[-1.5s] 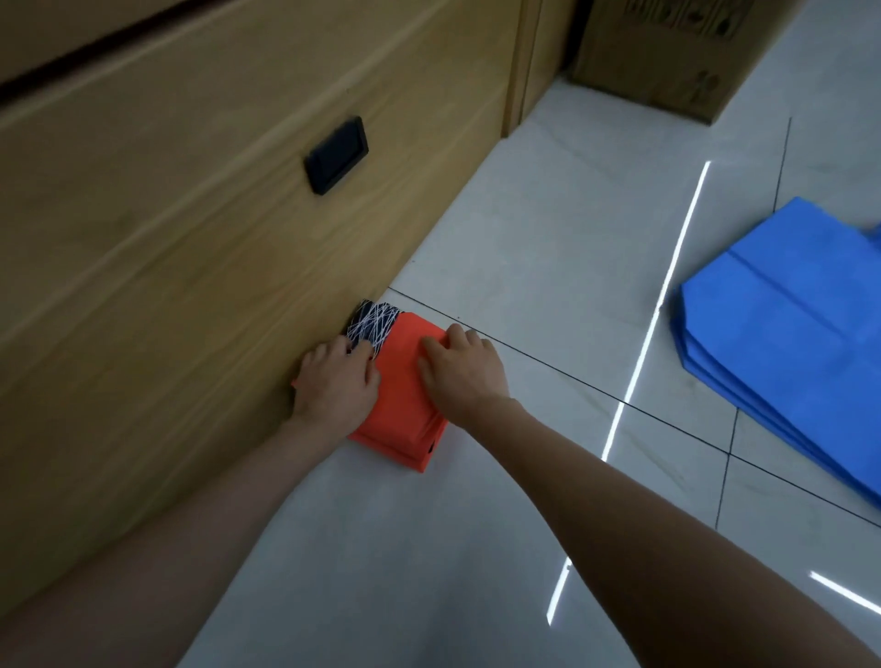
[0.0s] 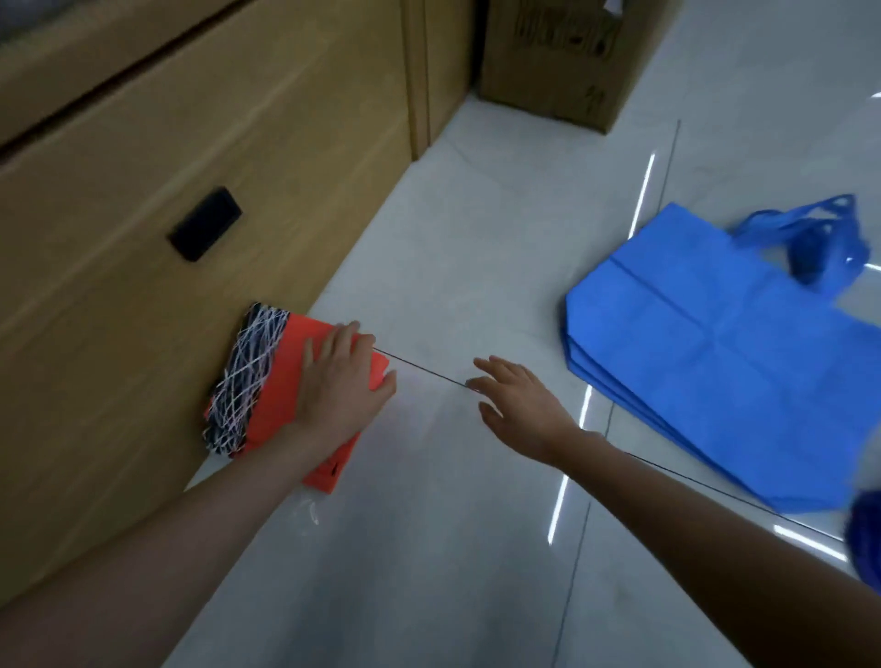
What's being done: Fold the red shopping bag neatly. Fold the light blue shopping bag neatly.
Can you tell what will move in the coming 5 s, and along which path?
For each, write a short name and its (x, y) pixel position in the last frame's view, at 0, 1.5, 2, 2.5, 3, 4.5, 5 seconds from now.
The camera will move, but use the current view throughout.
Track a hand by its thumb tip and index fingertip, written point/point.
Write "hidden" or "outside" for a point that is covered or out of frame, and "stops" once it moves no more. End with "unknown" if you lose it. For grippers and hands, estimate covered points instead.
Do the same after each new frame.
light blue shopping bag: (723, 344) (716, 566) (689, 529) (659, 548) (651, 538) (661, 606) (638, 619)
left hand: (392, 377)/(368, 354) (508, 505)/(534, 527) (543, 430)/(518, 456) (539, 465)/(506, 429) (624, 508)/(614, 466) (587, 505)/(586, 462) (568, 528)/(556, 472)
right hand: (480, 399)/(465, 372) outside/(796, 656) outside/(859, 641) (808, 607)/(874, 613) (661, 549)/(659, 509) (693, 661)/(663, 625) outside/(647, 630)

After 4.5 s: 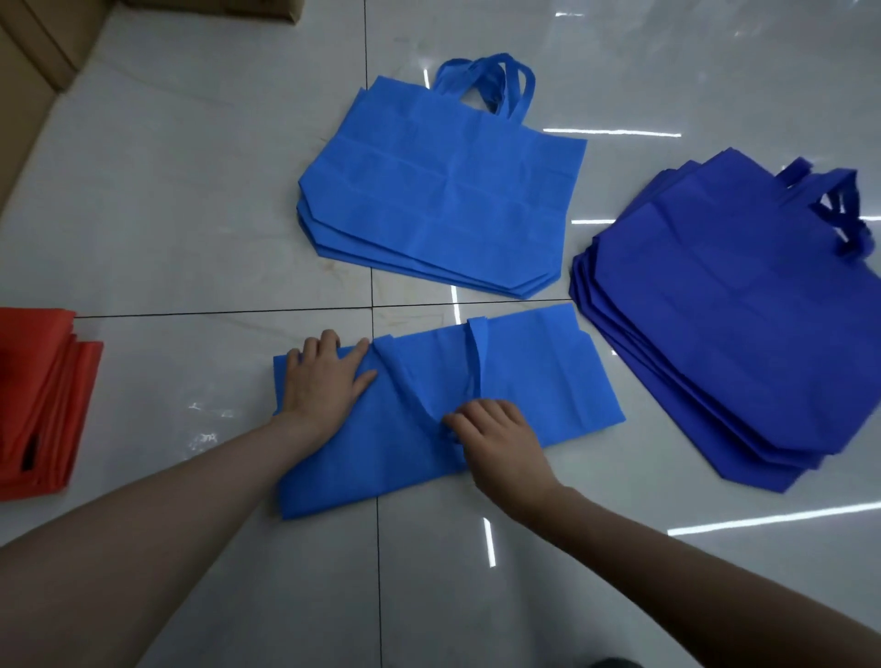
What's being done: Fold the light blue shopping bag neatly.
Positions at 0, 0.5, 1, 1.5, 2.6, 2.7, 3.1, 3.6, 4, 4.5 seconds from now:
light blue shopping bag: (443, 406) (430, 428) (422, 448) (490, 414) (490, 404) (491, 400) (491, 398) (403, 434) (252, 433) (240, 433)
left hand: (372, 363)/(363, 328) (361, 391)/(340, 350) (350, 410)/(350, 433) (380, 423)/(408, 395) (453, 392)/(445, 363) (482, 400)/(450, 371) (497, 423)/(466, 374) (380, 442)/(373, 401) (264, 422)/(234, 381) (353, 351)/(331, 320)
right hand: (477, 432)/(454, 422) (467, 496)/(452, 436) (462, 490)/(453, 443) (521, 463)/(518, 460) (492, 407)/(489, 384) (499, 394)/(498, 376) (502, 387)/(502, 353) (449, 443)/(441, 402) (327, 417)/(312, 380) (430, 277)/(430, 240)

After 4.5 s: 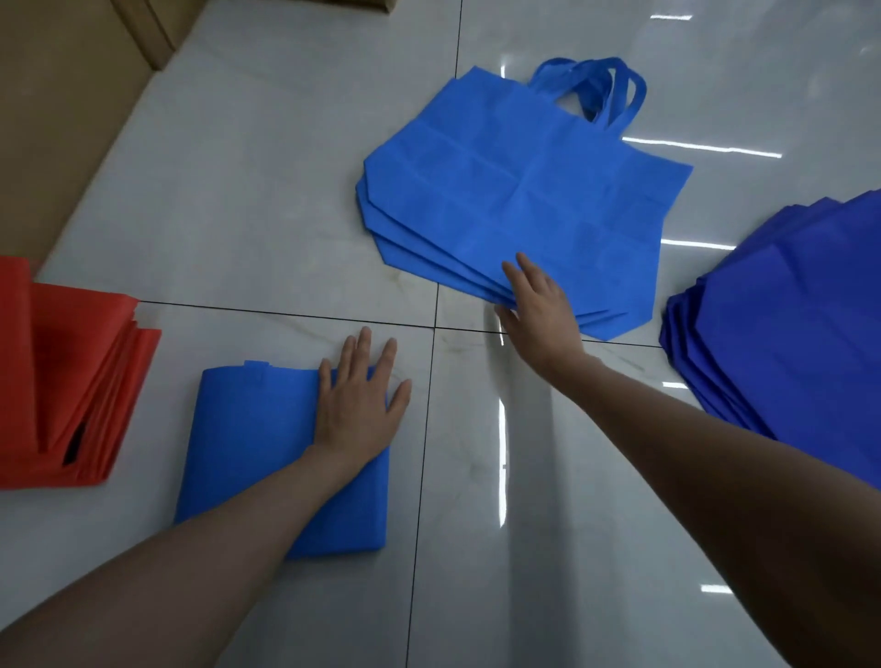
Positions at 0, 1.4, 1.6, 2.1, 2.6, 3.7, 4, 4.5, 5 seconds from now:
light blue shopping bag: (523, 196) (559, 419) (564, 451) (575, 468) (575, 468) (578, 392) (569, 381) (549, 371) (572, 367)
left hand: (409, 377)/(388, 336) (378, 447)/(392, 370) (385, 487)/(416, 438) (455, 452)/(422, 420) (452, 451)/(421, 411) (425, 405)/(429, 418) (423, 354)/(403, 383) (443, 386)/(425, 346) (436, 389)/(425, 348)
right hand: (502, 303)/(508, 261) (665, 592)/(639, 571) (612, 610)/(616, 596) (488, 476)/(481, 436) (592, 452)/(597, 417) (761, 506)/(757, 493) (764, 394)/(783, 415) (693, 342)/(732, 347) (445, 381)/(442, 340)

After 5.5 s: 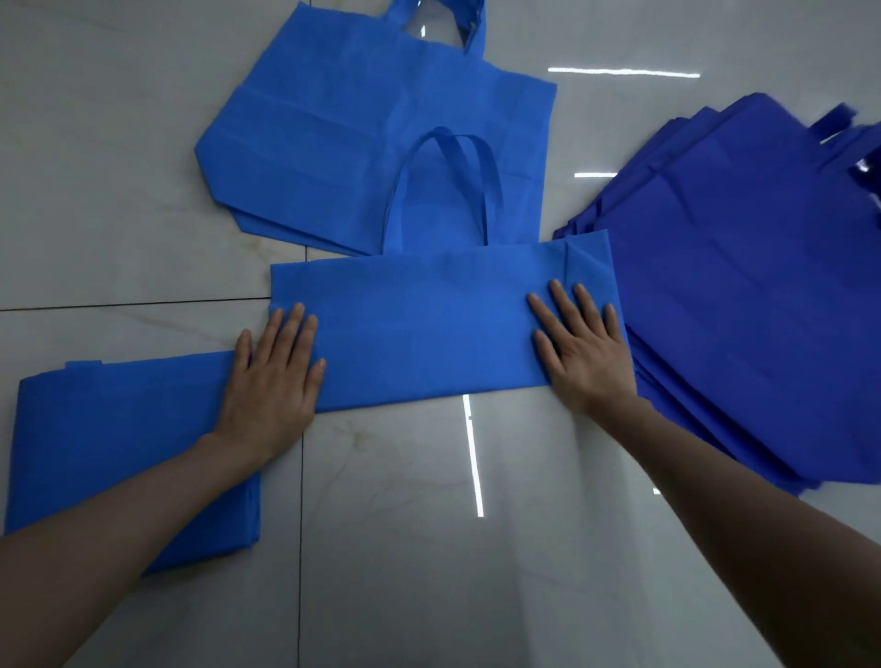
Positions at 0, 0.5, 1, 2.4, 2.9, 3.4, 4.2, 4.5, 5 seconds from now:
light blue shopping bag: (443, 324) (458, 369) (458, 377) (445, 450) (439, 413) (453, 408) (465, 406) (466, 362) (467, 356)
left hand: (320, 360)/(304, 322) (367, 355)/(354, 337) (383, 354)/(375, 314) (374, 448)/(337, 439) (407, 473)/(422, 396) (413, 470)/(412, 410) (389, 454)/(419, 415) (385, 433)/(394, 439) (406, 344)/(387, 383)
right hand: (542, 332)/(539, 291) (547, 311)/(565, 309) (483, 242)/(502, 224) (514, 471)/(507, 430) (527, 410)/(489, 374) (476, 458)/(459, 418) (543, 471)/(518, 425) (540, 408)/(529, 402) (544, 347)/(549, 393)

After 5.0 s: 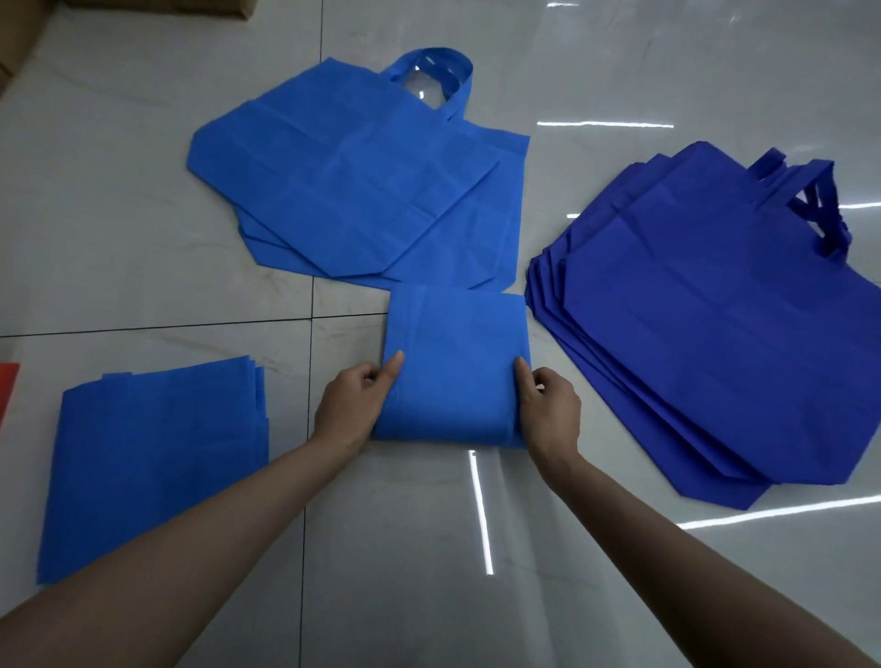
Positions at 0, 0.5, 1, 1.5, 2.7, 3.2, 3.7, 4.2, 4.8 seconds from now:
light blue shopping bag: (454, 365) (457, 366) (457, 373) (464, 376) (234, 377) (200, 455) (155, 446) stops
light blue shopping bag: (347, 165) (347, 165) (347, 165) (347, 165) (347, 165) (347, 165) (347, 165) (347, 168) (400, 256)
left hand: (400, 355)/(384, 392) (418, 382)/(415, 361) (417, 385)/(414, 355) (438, 400)/(417, 351) (53, 409)/(22, 373) (157, 466)/(136, 421) (212, 374)/(208, 343) (252, 391)/(256, 367) (272, 392)/(209, 337)
right hand: (523, 357)/(529, 398) (482, 365)/(500, 330) (453, 391)/(459, 351) (457, 304)/(479, 293) (269, 361)/(284, 356) (234, 432)/(255, 437) (284, 306)/(304, 285) (347, 283)/(352, 276) (528, 371)/(514, 355)

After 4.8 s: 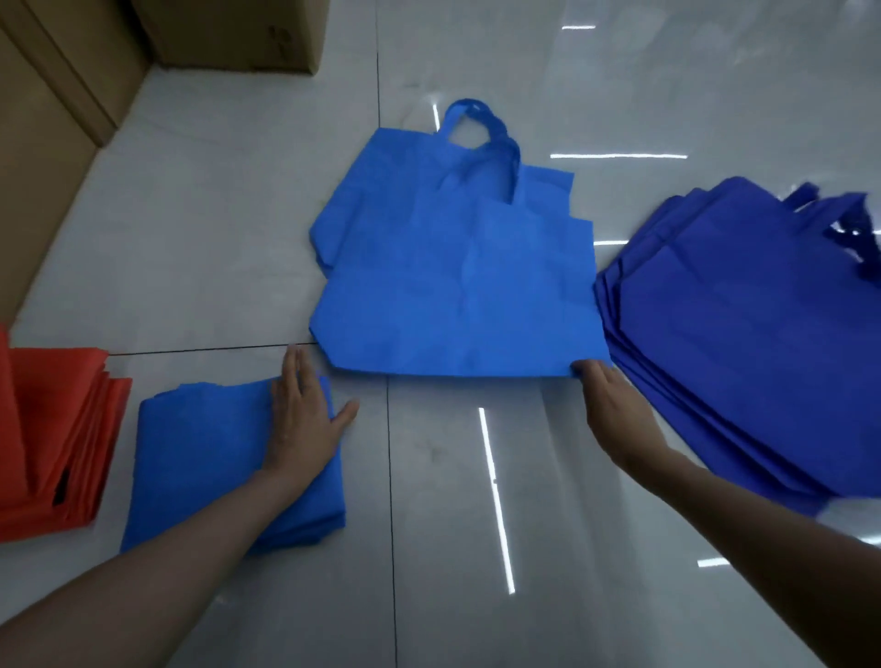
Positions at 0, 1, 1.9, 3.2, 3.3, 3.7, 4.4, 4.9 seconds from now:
light blue shopping bag: (461, 282) (470, 390) (470, 390) (521, 348) (516, 346) (493, 339) (497, 372) (497, 382)
stack of dark blue shopping bags: (750, 337) (771, 328) (857, 351) (840, 355) stops
left hand: (354, 406)/(299, 356) (587, 412)/(594, 369) (623, 426)/(614, 380) (429, 425)/(435, 373) (446, 420)/(439, 392) (397, 352)/(389, 368) (385, 339)/(374, 370) (419, 358)/(417, 333)
right hand: (592, 386)/(576, 372) (636, 381)/(656, 339) (713, 402)/(724, 366) (665, 395)/(678, 411) (647, 394)/(661, 409) (665, 432)/(661, 401) (668, 372)/(673, 383) (614, 387)/(644, 366)

